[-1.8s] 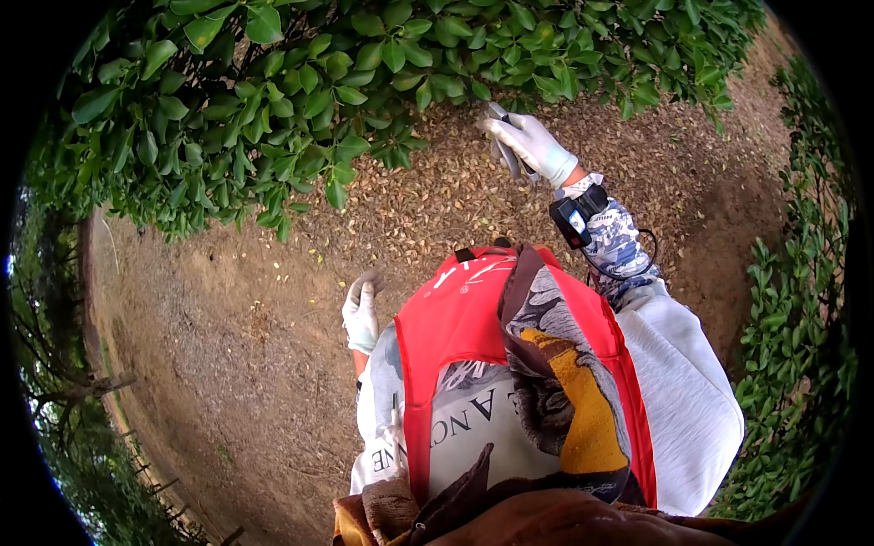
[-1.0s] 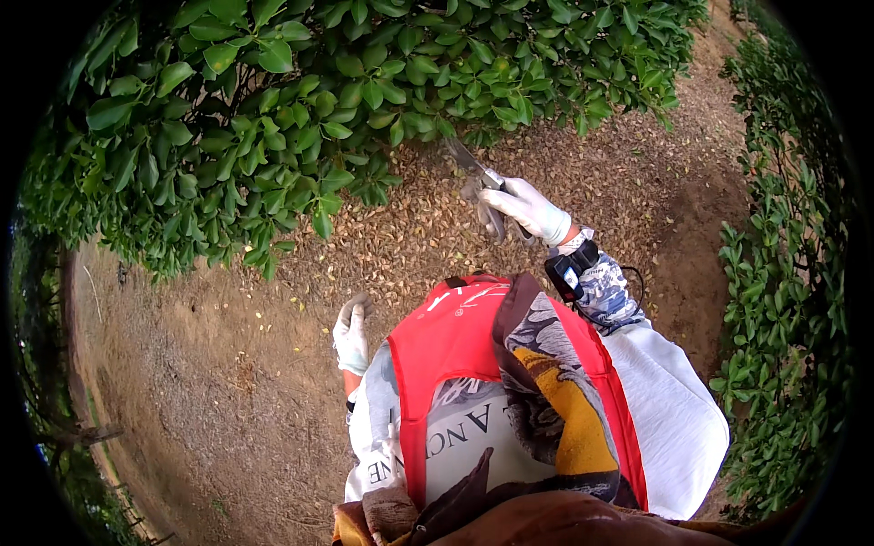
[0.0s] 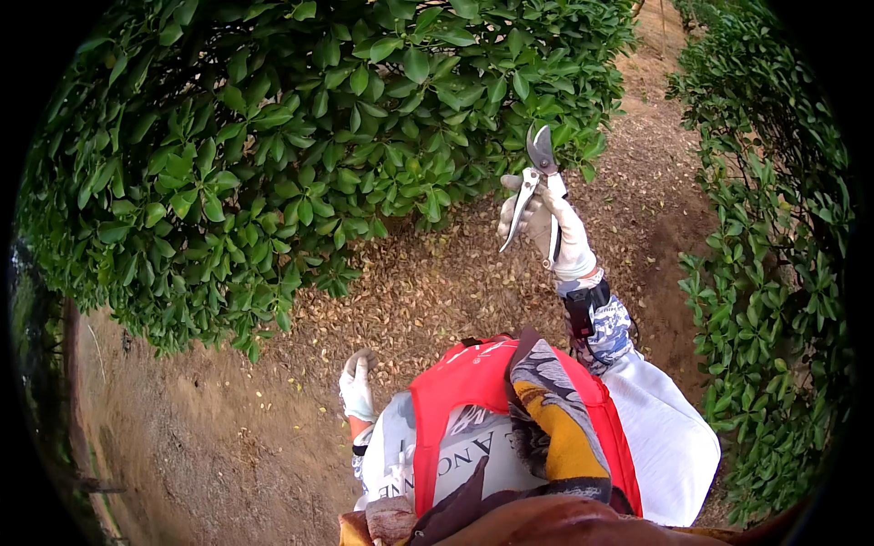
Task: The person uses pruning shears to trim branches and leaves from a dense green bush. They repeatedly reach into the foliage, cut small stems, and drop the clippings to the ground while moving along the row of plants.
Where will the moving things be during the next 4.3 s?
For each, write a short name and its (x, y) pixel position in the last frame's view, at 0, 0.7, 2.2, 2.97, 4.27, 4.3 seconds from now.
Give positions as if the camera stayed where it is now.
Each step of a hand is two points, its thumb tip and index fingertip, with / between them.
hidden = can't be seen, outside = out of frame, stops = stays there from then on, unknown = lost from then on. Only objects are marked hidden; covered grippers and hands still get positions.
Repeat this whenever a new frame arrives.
silver pruning shears: (539, 184) (560, 166) (565, 170) (554, 125) stops
left hand: (360, 358)/(366, 351) (406, 331)/(409, 325) (396, 309)/(401, 305) (391, 313)/(396, 308) stops
right hand: (555, 189)/(510, 179) (575, 160)/(539, 179) (579, 164)/(545, 180) (575, 116)/(537, 112) (576, 118)/(537, 129) (574, 117)/(536, 126)

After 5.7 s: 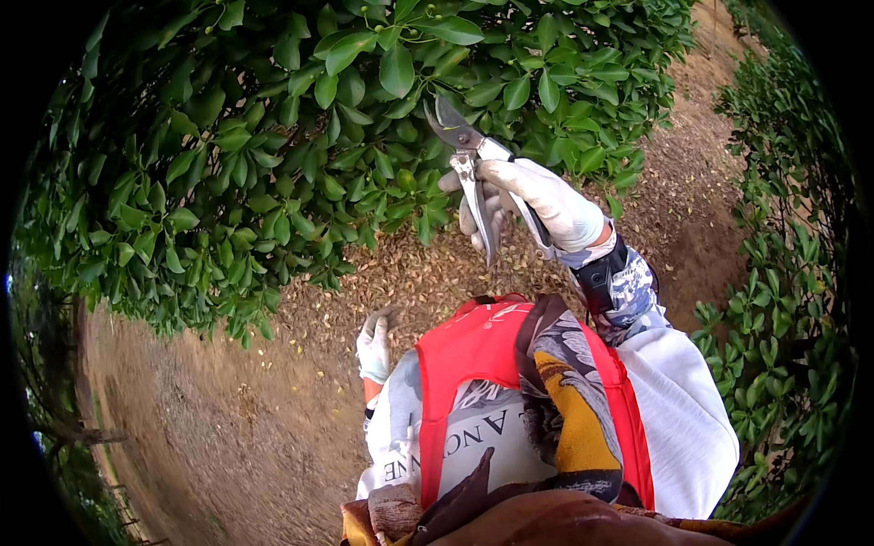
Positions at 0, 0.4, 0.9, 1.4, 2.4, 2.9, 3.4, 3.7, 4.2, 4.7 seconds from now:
silver pruning shears: (477, 167) (463, 159) (462, 140) (460, 138) (473, 158) (460, 141) (457, 169) (459, 153) (459, 136) (463, 139)
left hand: (382, 318)/(387, 308) (375, 330)/(380, 321) (372, 335)/(375, 327) (371, 337)/(374, 329) (368, 335)/(372, 326) (365, 341)/(369, 333) (367, 344)/(370, 336) (367, 346)/(370, 338) (365, 352)/(368, 343) (365, 356)/(367, 347)
right hand: (492, 164)/(453, 187) (478, 150)/(440, 178) (477, 134)/(439, 158) (474, 128)/(436, 158) (477, 159)/(453, 174) (446, 156)/(459, 173) (457, 170)/(440, 189) (473, 143)/(433, 168) (480, 125)/(428, 142) (485, 134)/(429, 143)

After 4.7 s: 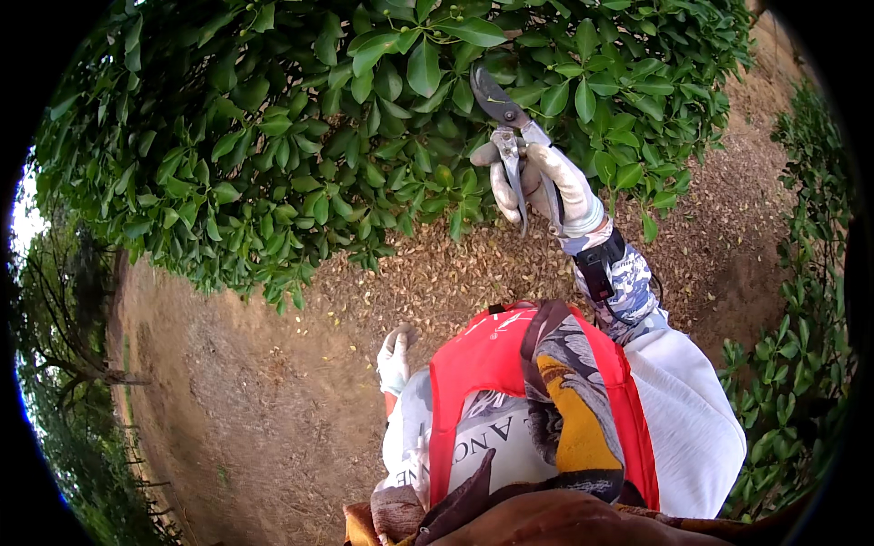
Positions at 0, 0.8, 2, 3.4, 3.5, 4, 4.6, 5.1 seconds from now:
silver pruning shears: (516, 141) (484, 118) (481, 119) (456, 114) (455, 112) (441, 122) (419, 102) (436, 233)
right hand: (538, 139)/(483, 140) (517, 106)/(449, 102) (501, 115)/(446, 138) (485, 97)/(425, 129) (487, 97)/(423, 134) (483, 108)/(404, 143) (469, 89)/(382, 125) (449, 232)/(421, 224)

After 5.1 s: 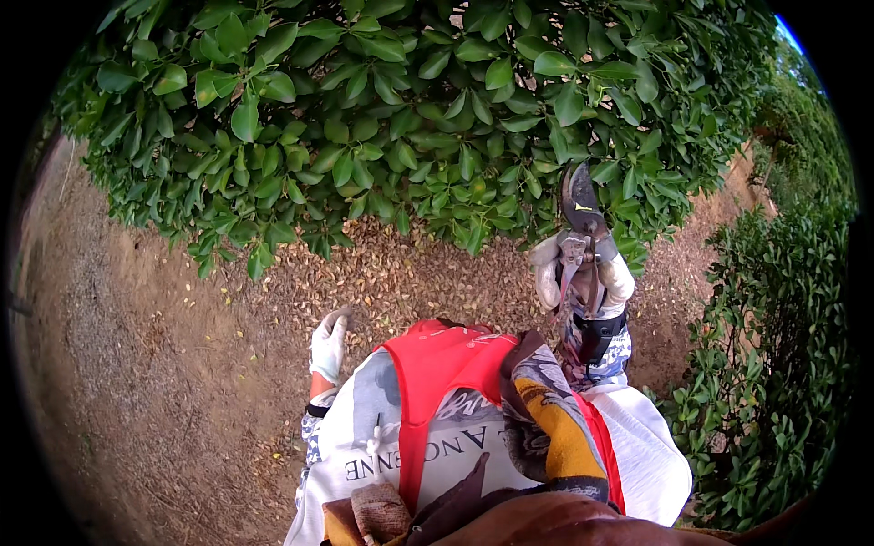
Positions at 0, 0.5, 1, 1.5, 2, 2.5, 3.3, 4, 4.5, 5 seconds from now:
silver pruning shears: (582, 243) (552, 231) (666, 152) (671, 139) (673, 132) (675, 125) (666, 148) (572, 51) (575, 36) (583, 38)
left hand: (341, 317)/(346, 311) (341, 322)/(347, 315) (342, 322)/(348, 316) (340, 324)/(345, 316) (340, 322)/(345, 316) (341, 324)/(345, 317) (334, 333)/(338, 324) (323, 346)/(327, 338) (319, 349)/(323, 339) (318, 354)/(322, 344)
right hand: (621, 250)/(542, 227) (600, 233)/(528, 199) (694, 168)/(638, 128) (692, 147)/(652, 115) (699, 146)/(652, 103) (701, 133)/(658, 92) (709, 179)/(597, 126) (615, 49)/(504, 46) (629, 37)/(526, 3) (627, 42)/(562, 11)

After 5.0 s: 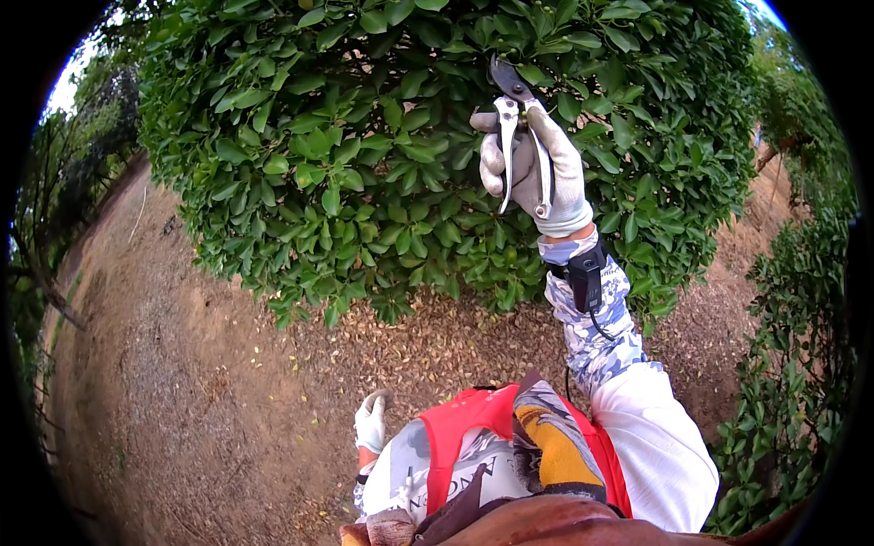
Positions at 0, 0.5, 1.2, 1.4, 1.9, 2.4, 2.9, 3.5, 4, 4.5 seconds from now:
silver pruning shears: (516, 119) (523, 111) (553, 122) (515, 199) (501, 315) (558, 295) (569, 293) (565, 278) (601, 294) (605, 279)
left hand: (380, 397)/(384, 391) (383, 397)/(387, 391) (387, 394)/(392, 388) (386, 396)/(390, 390) (394, 401)/(398, 395) (397, 404)/(400, 398) (400, 404)/(404, 398) (398, 408)/(402, 402) (407, 402)/(410, 396) (405, 400)/(410, 395)
right hand: (544, 109)/(499, 107) (549, 101)/(492, 110) (590, 117)/(505, 112) (539, 203)/(485, 213) (505, 334)/(500, 331) (564, 306)/(539, 302) (566, 300)/(559, 309) (559, 288)/(550, 292) (605, 300)/(583, 298) (605, 282)/(587, 284)

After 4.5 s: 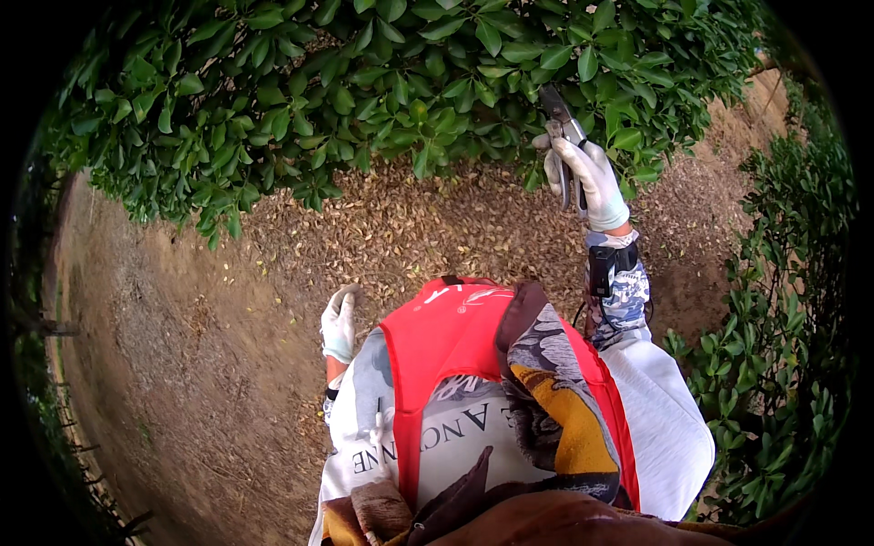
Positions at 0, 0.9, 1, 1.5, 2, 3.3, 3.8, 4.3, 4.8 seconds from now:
silver pruning shears: (564, 138) (475, 153) (474, 149) (477, 185) (416, 236) (233, 318) (185, 294) (159, 279) (134, 285)
right hand: (562, 142)/(540, 144) (474, 142)/(457, 163) (475, 138)/(457, 158) (472, 179)/(456, 194) (418, 238)/(410, 249) (234, 324)/(247, 326) (181, 297)/(193, 301) (151, 273)/(159, 283) (128, 285)/(138, 291)

